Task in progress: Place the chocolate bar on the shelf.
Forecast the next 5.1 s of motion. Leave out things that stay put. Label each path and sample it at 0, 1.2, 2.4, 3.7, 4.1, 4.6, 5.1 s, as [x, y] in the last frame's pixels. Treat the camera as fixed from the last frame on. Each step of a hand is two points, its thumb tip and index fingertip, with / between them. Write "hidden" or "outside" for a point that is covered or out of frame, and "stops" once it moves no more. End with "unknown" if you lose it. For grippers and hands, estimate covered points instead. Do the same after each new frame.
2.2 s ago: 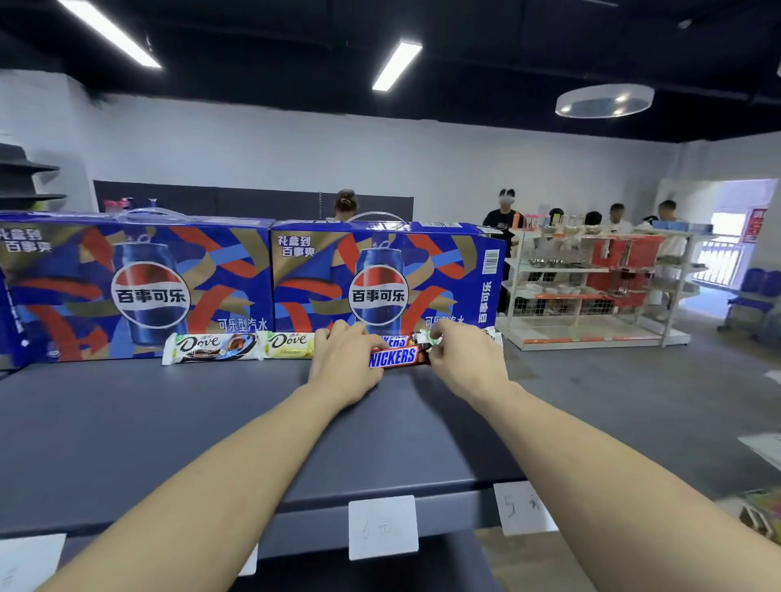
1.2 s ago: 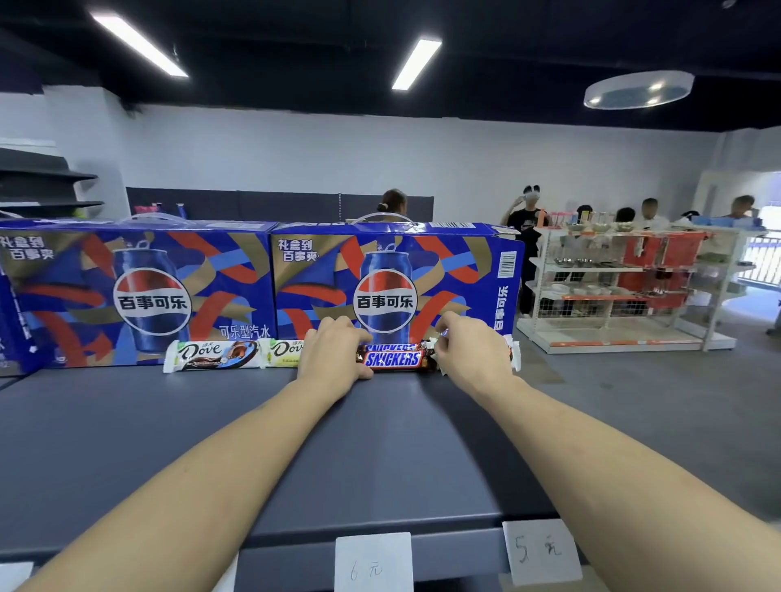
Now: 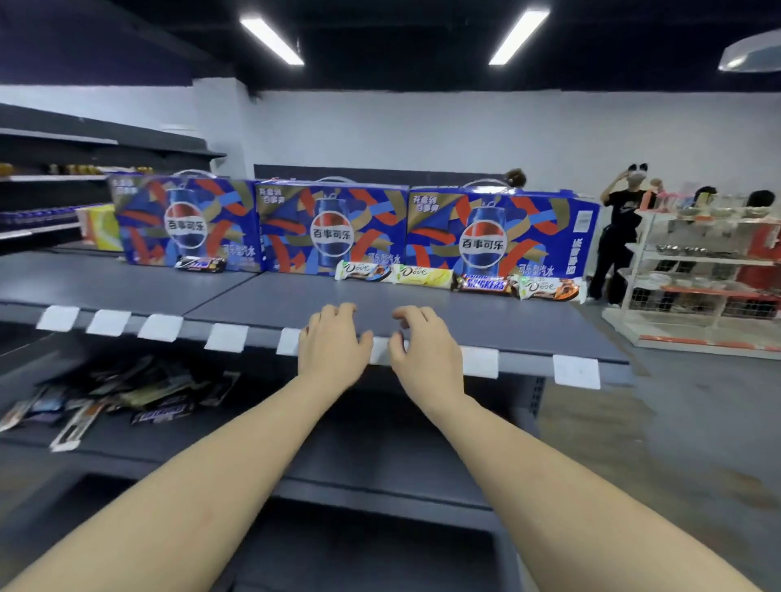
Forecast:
white and orange Dove bar: hidden outside [59, 415] [95, 436] [100, 442] [106, 441] [84, 432]
yellow-green Dove bar: hidden [68, 406] [128, 389] [145, 415] [152, 420] [145, 422] [133, 426]
left hand: [368, 326]/[352, 302] outside [87, 434]/[69, 427] [97, 437]/[107, 432] [103, 450]/[111, 438] [108, 450]/[127, 428] [87, 441]/[106, 418]
right hand: [397, 330]/[394, 311] [69, 498]/[102, 467] [128, 391]/[141, 411] [171, 439]/[177, 426] [165, 438]/[190, 427] [156, 441]/[179, 430] [151, 446]/[170, 426]

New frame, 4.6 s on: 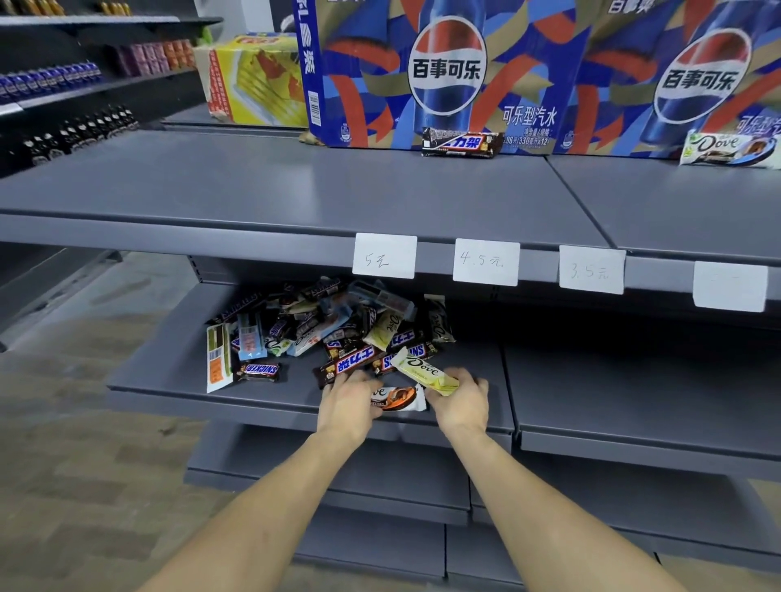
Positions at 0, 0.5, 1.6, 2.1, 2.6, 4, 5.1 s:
white and orange Dove bar: [388, 398] [367, 391] [445, 435] [653, 486] outside outside outside
yellow-green Dove bar: [426, 372] [423, 380] [521, 450] [768, 510] outside outside outside
left hand: [378, 403]/[381, 373] [356, 396]/[361, 365] [421, 446]/[428, 410] [573, 497]/[604, 437] outside outside [763, 126]/[780, 95]
right hand: [429, 390]/[445, 373] [434, 398]/[442, 371] [522, 476]/[544, 449] [761, 549]/outside outside outside outside

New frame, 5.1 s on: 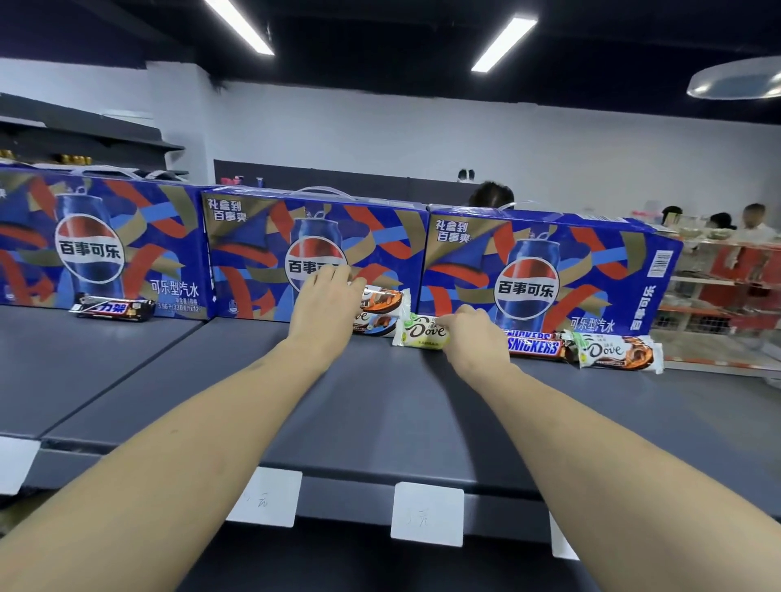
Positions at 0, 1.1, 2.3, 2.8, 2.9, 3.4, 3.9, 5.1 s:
white and orange Dove bar: [370, 300] [369, 317] [637, 399] [672, 383] [663, 375] [638, 360] [633, 359] [646, 364]
left hand: [347, 310]/[352, 287] [360, 322]/[354, 293] [614, 409]/[596, 375] [653, 388]/[638, 363] [642, 378]/[632, 356] [628, 369]/[620, 343] [607, 358]/[608, 346] [593, 398]/[564, 380]
right hand: [461, 341]/[440, 321] [444, 341]/[441, 325] [717, 409]/[702, 389] [724, 395]/[710, 375] [718, 384]/[705, 368] [682, 366]/[673, 356] [671, 361]/[668, 359] [643, 399]/[628, 374]

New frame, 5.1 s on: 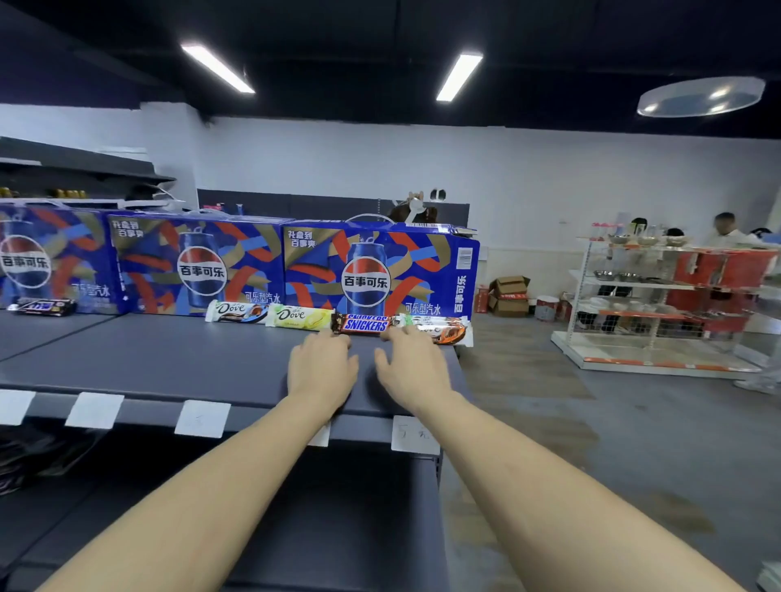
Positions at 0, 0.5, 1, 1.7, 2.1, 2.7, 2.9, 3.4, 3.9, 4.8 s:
left hand: [354, 349]/[346, 339] [126, 389]/[120, 388] outside outside outside outside outside outside outside outside
right hand: [378, 344]/[384, 331] [180, 377]/[184, 369] outside outside outside outside outside outside outside outside

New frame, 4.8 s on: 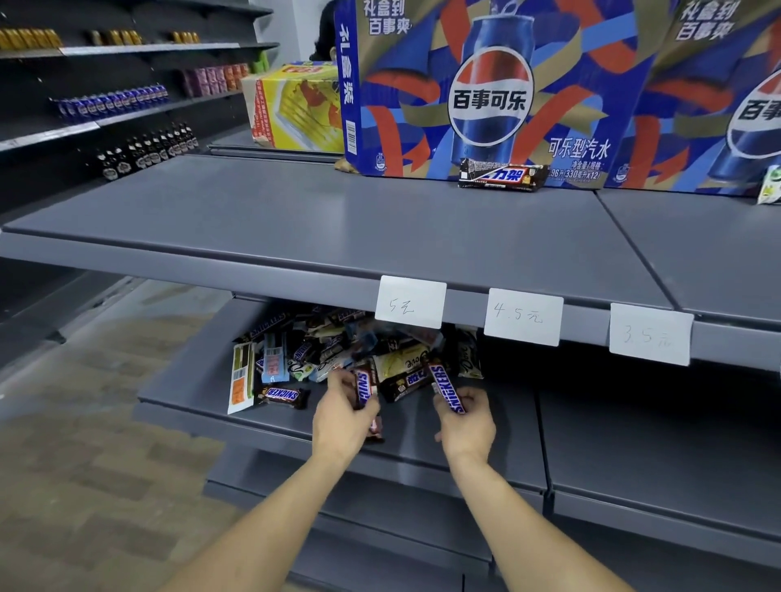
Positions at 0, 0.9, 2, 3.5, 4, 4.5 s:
brown Snickers bar: [366, 397] [394, 419] [379, 419] outside outside outside
brown Snickers bar: [447, 389] [433, 392] [450, 410] hidden outside outside
left hand: [376, 396]/[357, 381] [384, 419]/[390, 395] [373, 433]/[372, 407] outside outside outside
right hand: [442, 397]/[456, 396] [450, 420]/[442, 404] [448, 418]/[445, 392] outside outside outside

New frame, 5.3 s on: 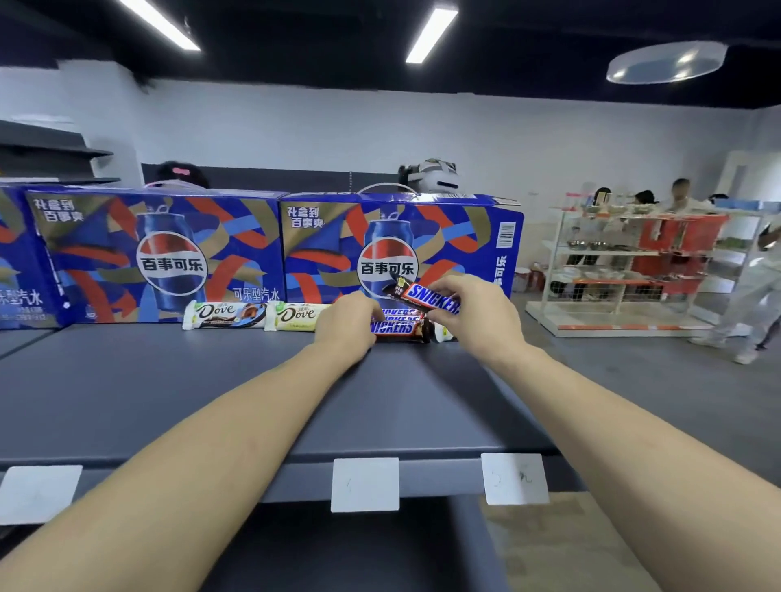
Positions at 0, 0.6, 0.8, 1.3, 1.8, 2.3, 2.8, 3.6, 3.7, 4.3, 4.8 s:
brown Snickers bar: [389, 330] [384, 317] [377, 320] [377, 320] [377, 320] [377, 320] [377, 320] [377, 320] [377, 320] [377, 320] hidden
brown Snickers bar: [431, 299] [404, 331] [391, 333] [389, 336] [389, 331] [387, 331] [388, 329] [381, 328] [393, 332] [393, 332] hidden
left hand: [368, 332]/[382, 316] [362, 331]/[370, 303] [335, 331]/[343, 301] [311, 329]/[323, 312] [310, 330]/[322, 314] [324, 332]/[335, 318] [339, 333]/[344, 319] [323, 338]/[324, 322] [313, 342]/[309, 322] [39, 427]/[26, 397] outside
right hand: [429, 311]/[430, 285] [401, 345]/[401, 321] [389, 345]/[387, 323] [390, 341]/[388, 311] [391, 323]/[392, 331] [379, 331]/[388, 322] [381, 335]/[382, 317] [366, 332]/[373, 318] [340, 333]/[345, 317] [51, 419]/[58, 385] outside

